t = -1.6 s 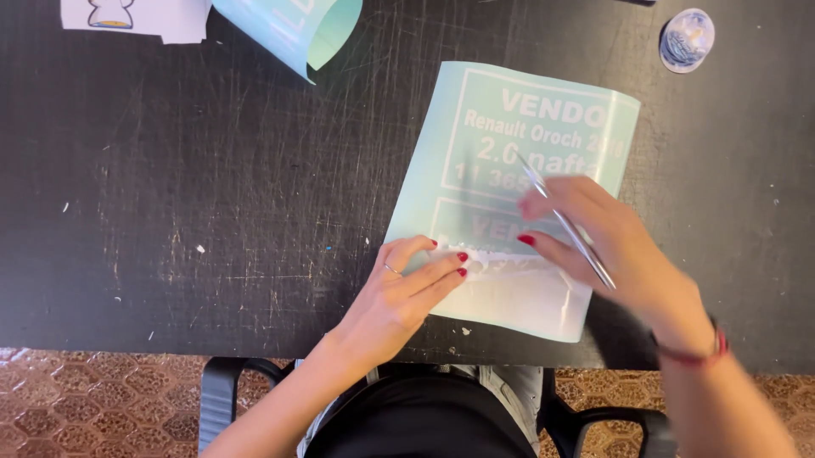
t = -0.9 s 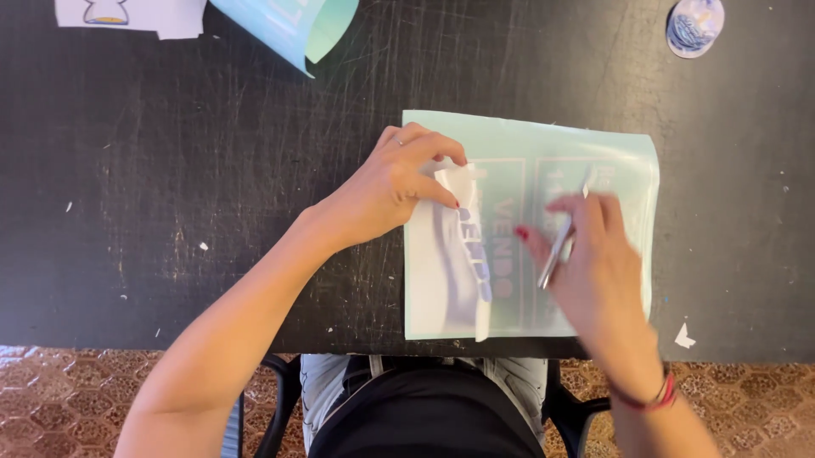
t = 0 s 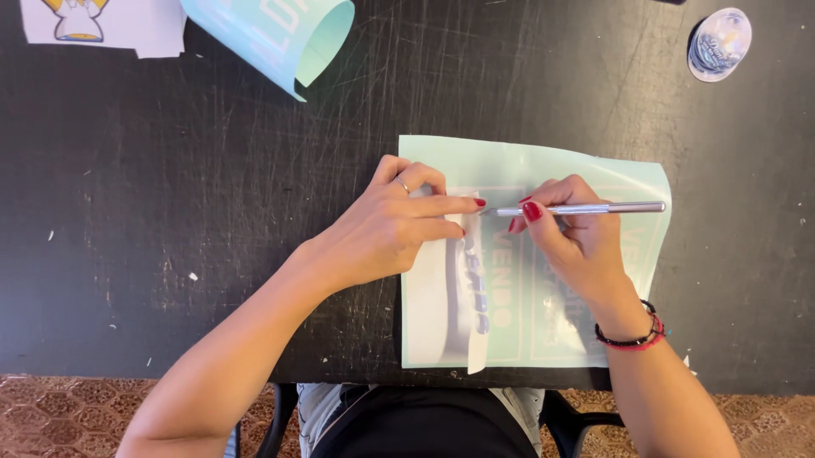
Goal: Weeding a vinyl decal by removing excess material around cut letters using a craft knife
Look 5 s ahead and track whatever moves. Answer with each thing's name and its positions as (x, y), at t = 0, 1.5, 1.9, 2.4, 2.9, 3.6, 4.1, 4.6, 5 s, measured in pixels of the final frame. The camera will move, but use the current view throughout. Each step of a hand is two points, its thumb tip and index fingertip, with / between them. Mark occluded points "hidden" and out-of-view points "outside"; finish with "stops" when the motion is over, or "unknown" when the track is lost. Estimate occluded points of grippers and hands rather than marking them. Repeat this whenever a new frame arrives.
silver craft knife: (576, 209) (764, 230) (533, 263) (523, 262) (549, 289) (530, 289) (527, 291) (530, 286) (510, 277)
white excess vinyl strip: (471, 274) (464, 281) (461, 279) (462, 283) (459, 277) (459, 278) (458, 278) (458, 283) (461, 284)
left hand: (421, 209)/(453, 236) (457, 244)/(450, 244) (448, 245)/(460, 234) (455, 253)/(432, 188) (461, 246)/(444, 216) (441, 247)/(442, 223) (443, 248)/(437, 223) (438, 253)/(444, 230) (448, 253)/(466, 228)
right hand: (531, 205)/(532, 212) (761, 221)/(705, 204) (494, 275)/(519, 256) (466, 318)/(509, 260) (524, 311)/(512, 274) (507, 293)/(505, 275) (502, 282)/(502, 282) (507, 278)/(499, 279) (492, 271)/(491, 263)

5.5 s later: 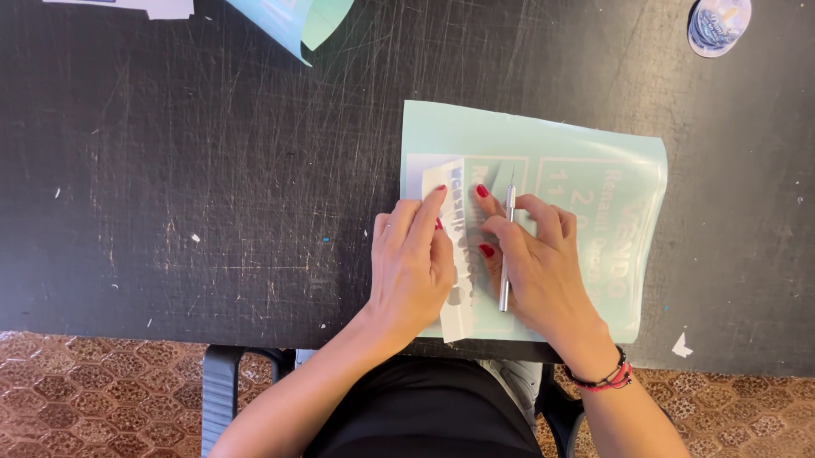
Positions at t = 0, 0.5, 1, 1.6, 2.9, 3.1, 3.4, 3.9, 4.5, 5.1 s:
silver craft knife: (508, 242) (541, 311) (499, 305) (505, 310) (518, 333) (518, 347) (509, 343) (509, 344) (513, 342) (514, 356)
left hand: (432, 224)/(447, 193) (438, 222)/(455, 194) (448, 223)/(455, 191) (452, 224)/(455, 197) (450, 222)/(455, 194) stops
right hand: (489, 237)/(489, 230) (505, 301)/(510, 301) (482, 308)/(484, 297) (488, 307)/(488, 300) (485, 321)/(506, 309) (496, 317)/(509, 329) (487, 315)/(497, 326) (488, 311)/(496, 324) (492, 316)/(503, 326) (492, 327)/(501, 337)

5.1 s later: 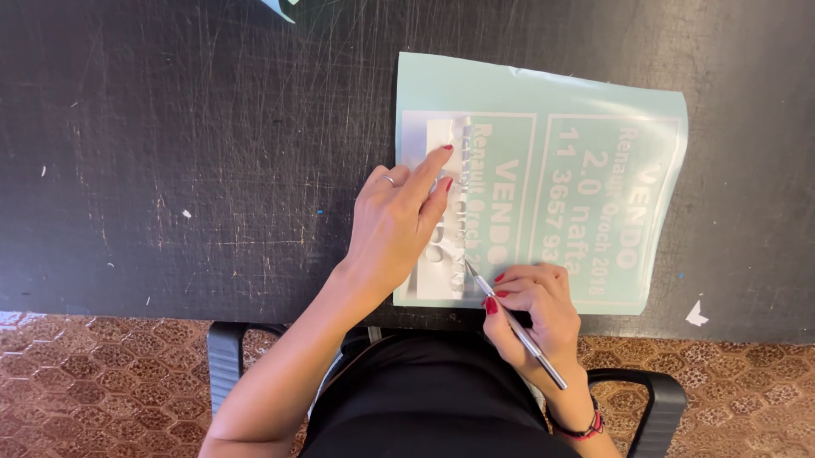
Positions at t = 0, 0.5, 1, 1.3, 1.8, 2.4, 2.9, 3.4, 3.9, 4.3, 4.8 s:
silver craft knife: (516, 326) (531, 326) (566, 327) (540, 347) (538, 344) (533, 345) (526, 342) (527, 343) (553, 340) (520, 242) (529, 239)
white excess vinyl strip: (444, 212) (441, 212) (444, 211) (453, 214) (461, 213) (465, 212) (463, 217) (455, 211) (444, 210) (446, 209) (438, 214)
left hand: (445, 183)/(448, 152) (443, 183)/(445, 145) (437, 184)/(453, 142) (445, 183)/(449, 151) (454, 185)/(456, 153) (462, 184)/(463, 153) (473, 177)/(478, 146) (462, 181)/(468, 146) (428, 183)/(452, 146) (441, 180)/(447, 145) (428, 178)/(436, 157)
right hand: (492, 296)/(502, 307) (505, 294)/(506, 307) (539, 290)/(549, 307) (509, 316)/(518, 330) (509, 309)/(518, 323) (507, 307)/(514, 323) (508, 308)/(508, 315) (509, 308)/(508, 315) (519, 302)/(521, 308) (509, 218)/(503, 196) (522, 228)/(512, 212)

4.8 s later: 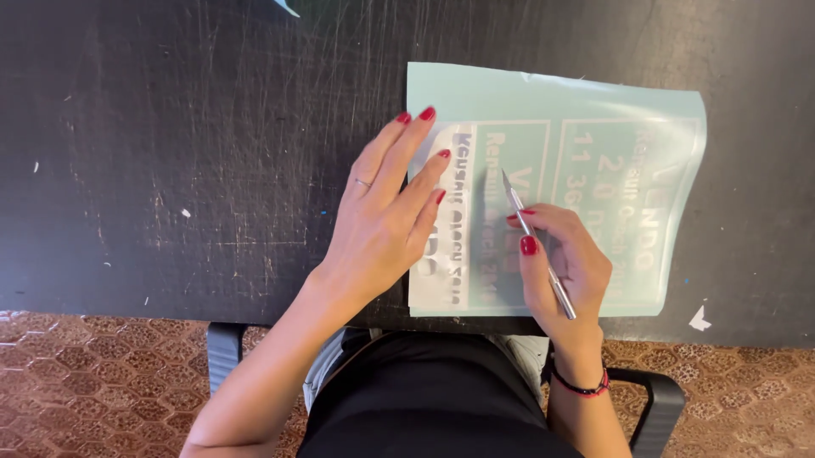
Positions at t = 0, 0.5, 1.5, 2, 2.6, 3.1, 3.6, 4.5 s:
silver craft knife: (537, 246) (531, 241) (519, 237) (516, 234) (519, 241) (524, 267) (520, 262) (520, 261)
left hand: (435, 182)/(444, 160) (435, 188)/(451, 156) (440, 185)/(448, 156) (422, 185)/(432, 162) (410, 186)/(418, 163) (445, 191)/(449, 161) (444, 187)/(451, 165) (407, 186)/(432, 158)
right hand: (531, 235)/(521, 218) (526, 235)/(510, 217) (519, 234)/(525, 240) (518, 234)/(520, 238) (520, 238)/(517, 233) (505, 253)/(515, 258) (504, 243)/(512, 251) (509, 244)/(516, 253)

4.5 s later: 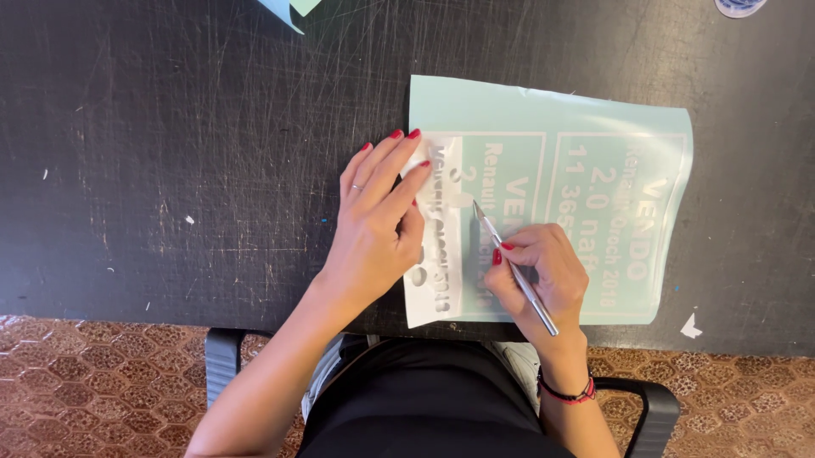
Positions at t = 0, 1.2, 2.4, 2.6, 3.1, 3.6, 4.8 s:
silver craft knife: (514, 268) (514, 289) (511, 290) (510, 290) (580, 327) (503, 321) (523, 239)
left hand: (404, 196)/(428, 169) (427, 189)/(442, 171) (420, 191)/(436, 172) (402, 192)/(422, 169) (403, 187)/(429, 167) (413, 192)/(430, 172) (409, 192)/(419, 170)
right hand: (504, 252)/(510, 260) (497, 271)/(505, 278) (497, 268)/(504, 275) (500, 271)/(506, 278) (561, 277)/(560, 277) (485, 299)/(489, 303) (504, 220)/(507, 215)

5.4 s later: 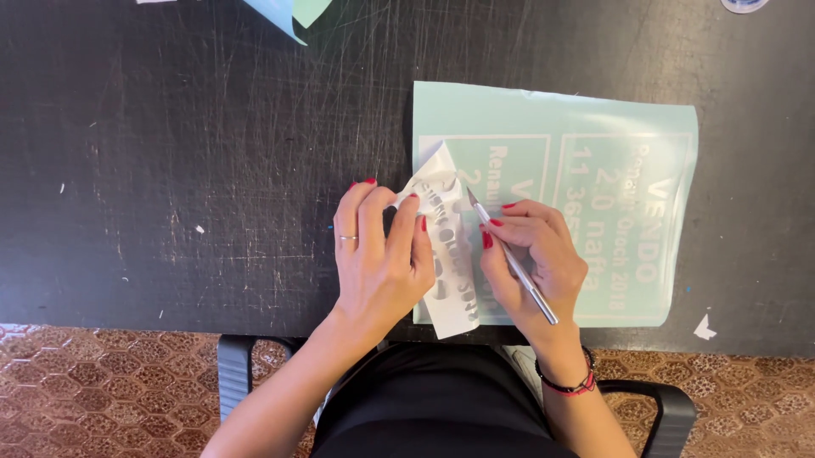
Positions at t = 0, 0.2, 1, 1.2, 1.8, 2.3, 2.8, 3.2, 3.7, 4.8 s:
silver craft knife: (512, 257) (507, 250) (505, 262) (504, 258) (500, 257) (500, 258) (540, 264) (530, 325) (519, 320) (514, 317)
white excess vinyl strip: (444, 239) (445, 240) (438, 233) (438, 235) (432, 237) (429, 237) (433, 239) (433, 238) (438, 242) (422, 231)
left hand: (415, 215)/(412, 200) (416, 218)/(413, 203) (398, 213)/(403, 191) (405, 212)/(408, 188) (400, 221)/(399, 198) (402, 229)/(395, 208) (401, 222)/(398, 202) (405, 210)/(406, 193) (418, 213)/(419, 193) (410, 199)/(419, 175)
right hand: (487, 226)/(490, 225) (484, 222)/(483, 219) (481, 234)/(482, 233) (484, 229)/(482, 230) (483, 226)/(480, 230) (485, 227)/(481, 232) (518, 236)/(521, 226) (501, 298)/(507, 300) (498, 297)/(500, 300) (498, 291)/(499, 298)

